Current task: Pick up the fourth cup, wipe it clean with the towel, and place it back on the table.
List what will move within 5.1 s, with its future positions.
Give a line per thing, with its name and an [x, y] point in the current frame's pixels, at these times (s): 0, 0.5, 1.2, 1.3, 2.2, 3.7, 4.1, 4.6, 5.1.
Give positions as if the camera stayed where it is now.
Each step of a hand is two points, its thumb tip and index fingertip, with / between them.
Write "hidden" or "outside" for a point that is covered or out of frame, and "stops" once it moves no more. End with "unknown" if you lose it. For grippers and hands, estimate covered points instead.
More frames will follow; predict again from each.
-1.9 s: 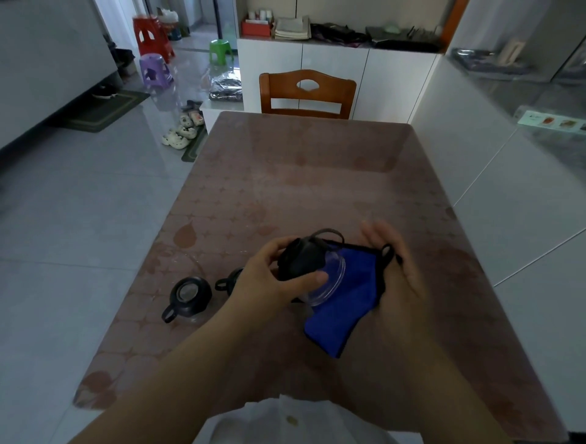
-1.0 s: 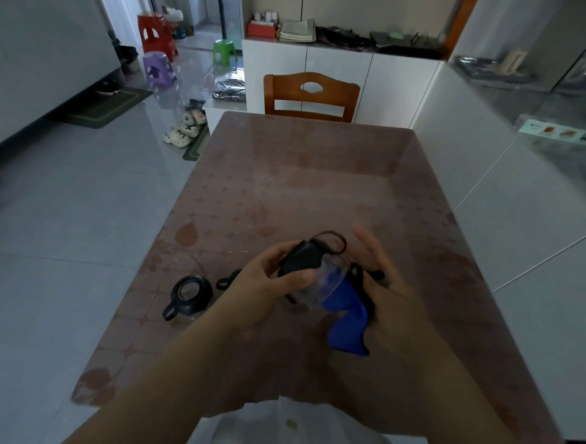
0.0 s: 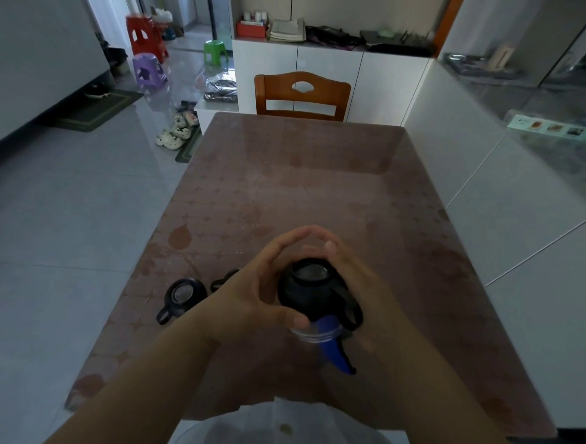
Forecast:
black and clear cup: [314, 295] [332, 255] [311, 254] [311, 256] [313, 255] [336, 256] [321, 249] [325, 261] [333, 270]
blue and gray towel: [335, 343] [327, 305] [370, 284] [415, 291] [328, 318] [329, 320] [325, 314] [334, 320] [351, 325]
left hand: [312, 321]/[315, 235] [329, 261]/[325, 232] [308, 240]/[305, 223] [306, 240]/[315, 238] [310, 226]/[326, 239] [310, 226]/[309, 230] [348, 278]/[297, 207] [340, 268]/[321, 243] [348, 294]/[337, 252]
right hand: [326, 250]/[307, 230] [364, 243]/[342, 226] [384, 229]/[369, 192] [329, 238]/[324, 200] [316, 236]/[317, 196] [368, 229]/[338, 231] [360, 229]/[336, 219] [361, 239]/[337, 227] [378, 251]/[356, 235]

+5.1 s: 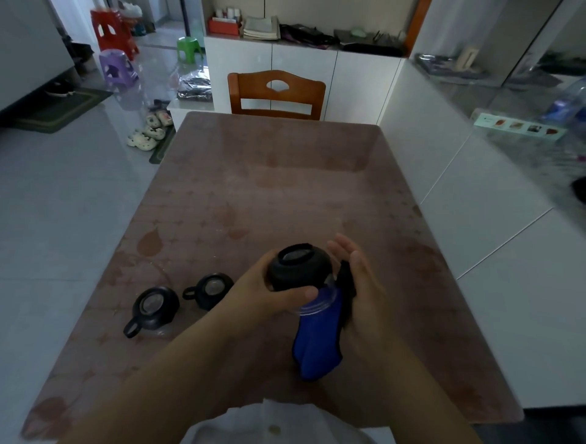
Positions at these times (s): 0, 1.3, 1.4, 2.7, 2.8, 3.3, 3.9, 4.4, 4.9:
black and clear cup: [303, 274] [307, 300] [307, 297] [296, 283] [297, 281] [297, 299] [297, 301] [304, 300] [307, 286]
blue and gray towel: [321, 330] [313, 352] [320, 343] [352, 275] [347, 269] [333, 322] [335, 307] [339, 316] [321, 345]
left hand: [318, 297]/[308, 255] [320, 337]/[316, 266] [319, 332]/[314, 265] [310, 312]/[297, 255] [318, 317]/[300, 251] [321, 334]/[312, 263] [319, 341]/[312, 268] [317, 335]/[307, 274] [310, 309]/[303, 262]
right hand: [346, 253]/[326, 237] [315, 270]/[327, 209] [333, 260]/[341, 209] [355, 246]/[350, 200] [335, 253]/[318, 208] [299, 288]/[296, 241] [322, 260]/[316, 234] [341, 256]/[332, 243] [346, 264]/[330, 243]

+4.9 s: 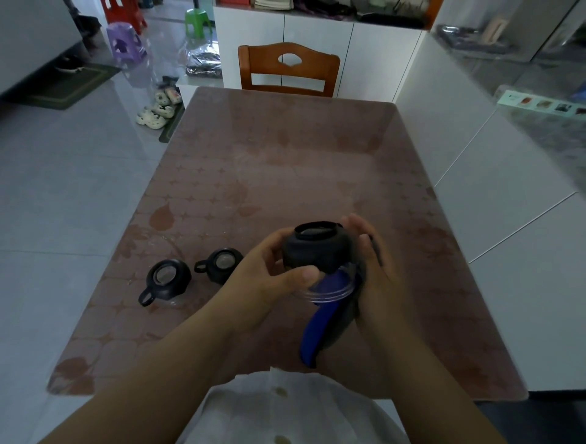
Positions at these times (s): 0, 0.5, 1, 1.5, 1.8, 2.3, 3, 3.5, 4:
black and clear cup: [320, 257] [323, 267] [308, 257] [295, 259] [302, 277] [335, 288] [335, 255] [333, 277] [334, 265]
blue and gray towel: [331, 316] [343, 326] [339, 301] [357, 284] [333, 312] [366, 328] [357, 299] [386, 328] [370, 325]
left hand: [322, 277]/[315, 235] [321, 292]/[321, 245] [334, 280]/[312, 240] [296, 281]/[294, 235] [317, 303]/[311, 243] [334, 324]/[336, 229] [366, 284]/[336, 234] [337, 294]/[331, 254] [337, 284]/[332, 238]
right hand: [359, 237]/[343, 217] [357, 231]/[323, 216] [336, 233]/[333, 216] [362, 242]/[347, 208] [327, 241]/[301, 227] [356, 251]/[326, 252] [363, 234]/[355, 224] [395, 275]/[390, 277] [354, 285]/[378, 264]

